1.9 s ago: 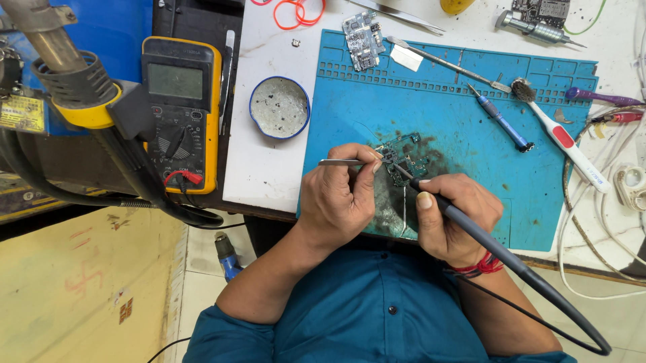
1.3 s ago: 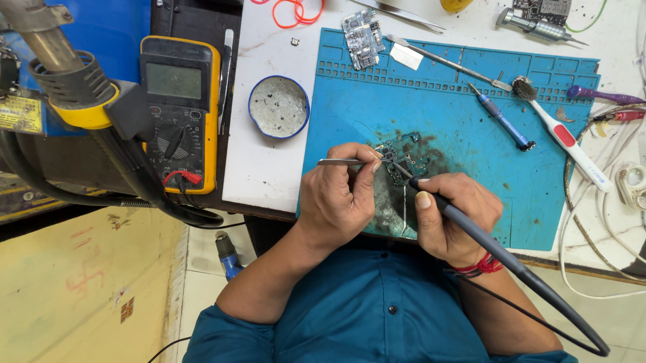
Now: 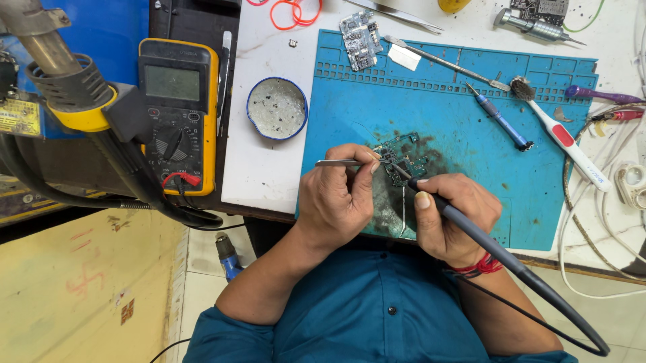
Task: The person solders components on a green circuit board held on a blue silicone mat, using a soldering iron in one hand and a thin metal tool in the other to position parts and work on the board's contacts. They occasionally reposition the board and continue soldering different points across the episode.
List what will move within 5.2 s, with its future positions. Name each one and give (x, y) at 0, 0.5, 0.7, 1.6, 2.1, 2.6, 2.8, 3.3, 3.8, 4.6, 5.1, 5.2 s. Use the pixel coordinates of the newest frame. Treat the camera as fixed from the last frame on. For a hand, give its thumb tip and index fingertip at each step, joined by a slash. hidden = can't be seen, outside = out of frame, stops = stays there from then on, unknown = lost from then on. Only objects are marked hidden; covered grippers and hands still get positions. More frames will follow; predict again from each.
grey soldering iron: (475, 233) (477, 232) (477, 233) (476, 232) (475, 232) (473, 233) (472, 233) (473, 234) (473, 233) (413, 204) (463, 238) (475, 237)
thin metal tweezers: (349, 163) (349, 163) (349, 163) (349, 163) (349, 162) (349, 163) (349, 162) (349, 163) (348, 163) (339, 165) (333, 168) (334, 168)
right hand: (421, 187)/(427, 183) (421, 187)/(429, 183) (422, 188)/(427, 184) (419, 187)/(427, 183) (420, 186)/(426, 182) (419, 187)/(426, 183) (418, 188)/(425, 184) (417, 188)/(425, 184) (418, 188)/(424, 184) (393, 182)/(407, 153) (416, 190)/(429, 172) (422, 190)/(428, 182)

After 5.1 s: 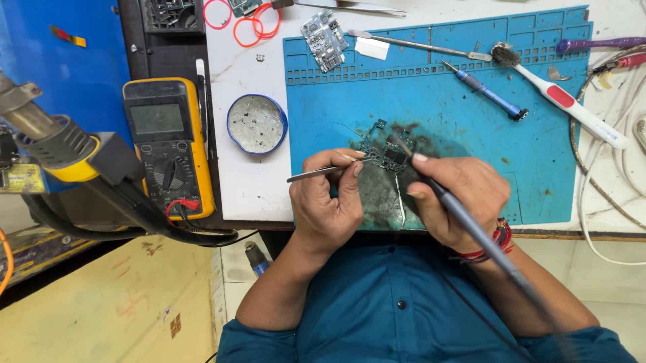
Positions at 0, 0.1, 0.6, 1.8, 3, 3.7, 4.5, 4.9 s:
grey soldering iron: (466, 222) (479, 219) (471, 222) (452, 199) (479, 221) (475, 222) (471, 223) (469, 225)
thin metal tweezers: (325, 170) (326, 170) (328, 170) (330, 160) stops
right hand: (412, 179)/(422, 159) (418, 178)/(424, 169) (410, 180)/(415, 176) (419, 162)/(440, 135) (414, 177)/(416, 175) (412, 179)/(413, 175) stops

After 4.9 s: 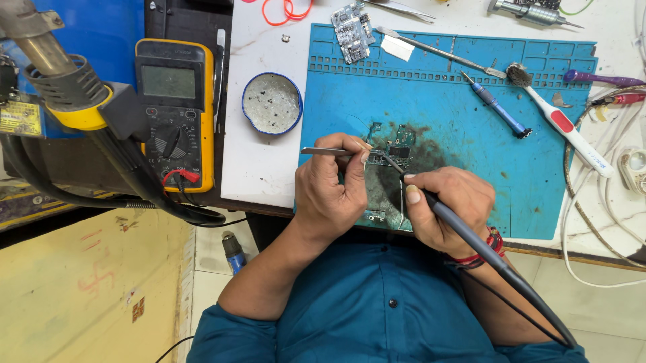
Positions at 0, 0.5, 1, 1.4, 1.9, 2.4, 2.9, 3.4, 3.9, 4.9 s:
grey soldering iron: (463, 231) (462, 232) (461, 232) (460, 231) (459, 230) (417, 197) (417, 199) (484, 225) (480, 226) (475, 227)
thin metal tweezers: (337, 152) (337, 152) (336, 151) (336, 152) (336, 152) (327, 154) (328, 155) (347, 159) stops
left hand: (364, 151)/(354, 143) (363, 150)/(353, 143) (362, 150)/(351, 142) (362, 150)/(351, 143) (362, 150)/(351, 143) (358, 150)/(346, 144) (360, 150)/(351, 146) (373, 157)/(366, 154) stops
right hand: (411, 182)/(415, 178) (410, 182)/(414, 179) (409, 183)/(413, 179) (409, 183)/(411, 177) (409, 184)/(411, 178) (406, 172)/(401, 143) (390, 171)/(411, 143) (432, 177)/(436, 172) (425, 177)/(431, 176) (422, 177)/(429, 178)

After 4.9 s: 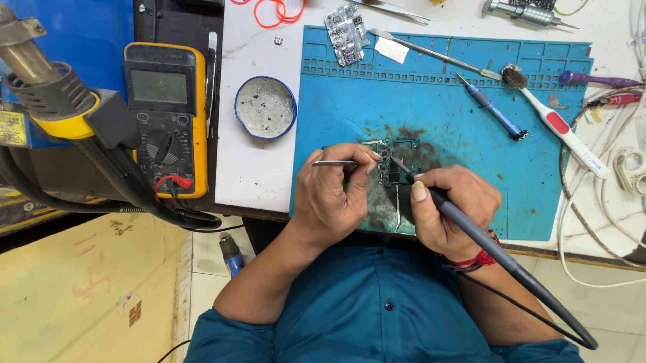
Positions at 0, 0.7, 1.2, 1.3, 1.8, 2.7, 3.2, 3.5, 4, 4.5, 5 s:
grey soldering iron: (471, 230) (469, 230) (467, 229) (468, 230) (464, 231) (453, 238) (454, 237) (454, 237) (418, 197) (445, 219) (460, 234)
right hand: (418, 180)/(425, 180) (416, 180)/(423, 180) (416, 180)/(423, 182) (414, 181)/(422, 181) (412, 180)/(420, 180) (406, 184)/(417, 184) (408, 183)/(416, 183) (408, 184)/(416, 184) (390, 179)/(408, 142) (408, 176)/(424, 157) (410, 185)/(417, 182)

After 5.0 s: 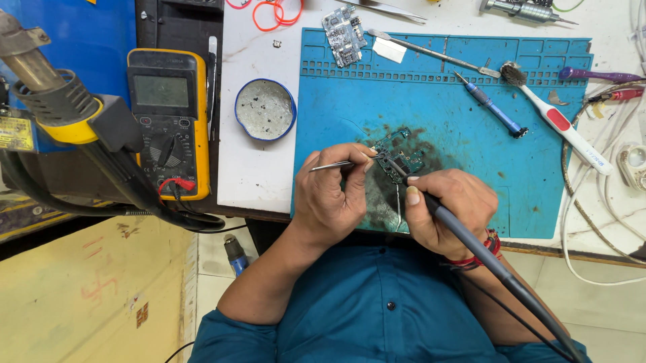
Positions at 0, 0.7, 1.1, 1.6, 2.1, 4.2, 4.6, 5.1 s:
grey soldering iron: (461, 233) (459, 232) (459, 232) (459, 231) (458, 231) (460, 230) (441, 211) (420, 197)
right hand: (411, 184)/(417, 181) (406, 181)/(414, 177) (405, 181)/(414, 178) (406, 182)/(416, 179) (406, 182)/(416, 178) (406, 181)/(416, 179) (411, 164)/(419, 151) (394, 173)/(407, 141)

